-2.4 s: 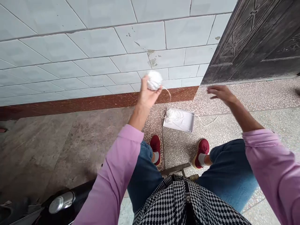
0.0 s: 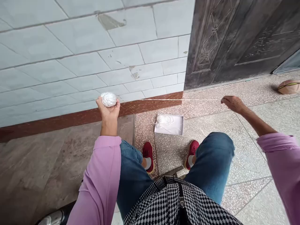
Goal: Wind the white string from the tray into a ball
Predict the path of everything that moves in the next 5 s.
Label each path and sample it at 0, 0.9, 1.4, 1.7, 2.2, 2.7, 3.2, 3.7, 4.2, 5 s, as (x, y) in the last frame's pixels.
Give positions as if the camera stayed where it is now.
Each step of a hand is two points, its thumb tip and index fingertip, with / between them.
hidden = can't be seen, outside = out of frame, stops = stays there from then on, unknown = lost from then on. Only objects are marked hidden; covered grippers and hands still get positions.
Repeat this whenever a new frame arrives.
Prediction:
large white string ball: (109, 99) (161, 85) (162, 87) (135, 81) (112, 86) (116, 86) (156, 88) (164, 93) (176, 104) (167, 98)
left hand: (101, 92)/(107, 94) (157, 77)/(157, 78) (153, 81)/(158, 82) (124, 73)/(131, 76) (100, 78)/(107, 84) (107, 80)/(113, 84) (151, 82)/(155, 85) (170, 95)/(163, 90) (174, 101)/(178, 102) (171, 100)/(169, 95)

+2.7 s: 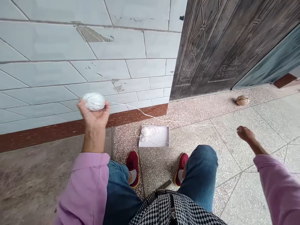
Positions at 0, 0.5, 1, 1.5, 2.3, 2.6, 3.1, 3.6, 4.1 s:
large white string ball: (94, 101) (143, 104) (152, 109) (164, 120) (155, 113) (162, 121) (157, 108) (163, 123) (152, 107)
left hand: (81, 95)/(88, 98) (140, 99)/(143, 100) (158, 111)/(150, 105) (164, 118)/(166, 118) (159, 116)/(156, 110) (163, 120)/(165, 116) (161, 113)/(157, 105) (165, 121)/(165, 119) (150, 105)/(152, 104)

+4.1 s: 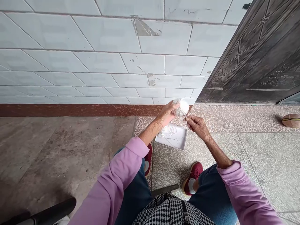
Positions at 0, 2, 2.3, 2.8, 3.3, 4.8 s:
large white string ball: (181, 108) (152, 98) (172, 103) (161, 103) (166, 106) (151, 88)
left hand: (181, 105)/(181, 104) (156, 97)/(150, 92) (177, 108)/(173, 98) (165, 108)/(162, 98) (168, 113)/(167, 103) (154, 83)/(158, 80)
right hand: (185, 118)/(187, 124) (249, 151)/(252, 153) (201, 122)/(200, 119) (212, 125)/(214, 129) (270, 154)/(276, 160) (202, 114)/(204, 117)

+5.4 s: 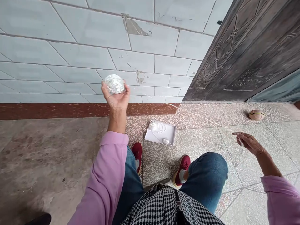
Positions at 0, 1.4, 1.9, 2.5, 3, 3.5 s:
large white string ball: hidden (154, 94) (154, 93) (119, 91) (135, 93) (166, 105)

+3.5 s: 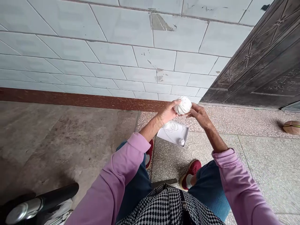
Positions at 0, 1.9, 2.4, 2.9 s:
large white string ball: (183, 106) (145, 81) (142, 88) (171, 93)
left hand: (180, 100)/(184, 100) (134, 77)/(147, 74) (136, 82)/(139, 84) (167, 85)/(170, 87)
right hand: (187, 110)/(184, 105) (243, 139)/(246, 143) unknown

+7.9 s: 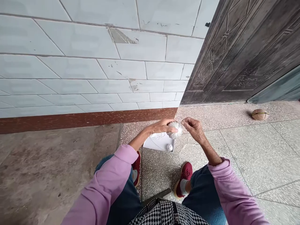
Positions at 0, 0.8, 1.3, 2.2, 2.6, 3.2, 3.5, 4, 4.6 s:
large white string ball: (175, 130) (138, 94) (120, 93) (110, 97) (108, 100) (172, 116) (173, 119) (172, 118) (174, 120)
left hand: (178, 131)/(179, 127) (127, 90)/(137, 90) (106, 87)/(116, 90) (101, 94)/(105, 94) (101, 95)/(106, 96) (171, 114)/(173, 113) (172, 115)/(174, 114) (170, 113)/(172, 114) (173, 115)/(174, 116)
right hand: (181, 121)/(184, 126) (193, 122)/(194, 125) (207, 129)/(207, 128) (208, 126)/(208, 128) unknown

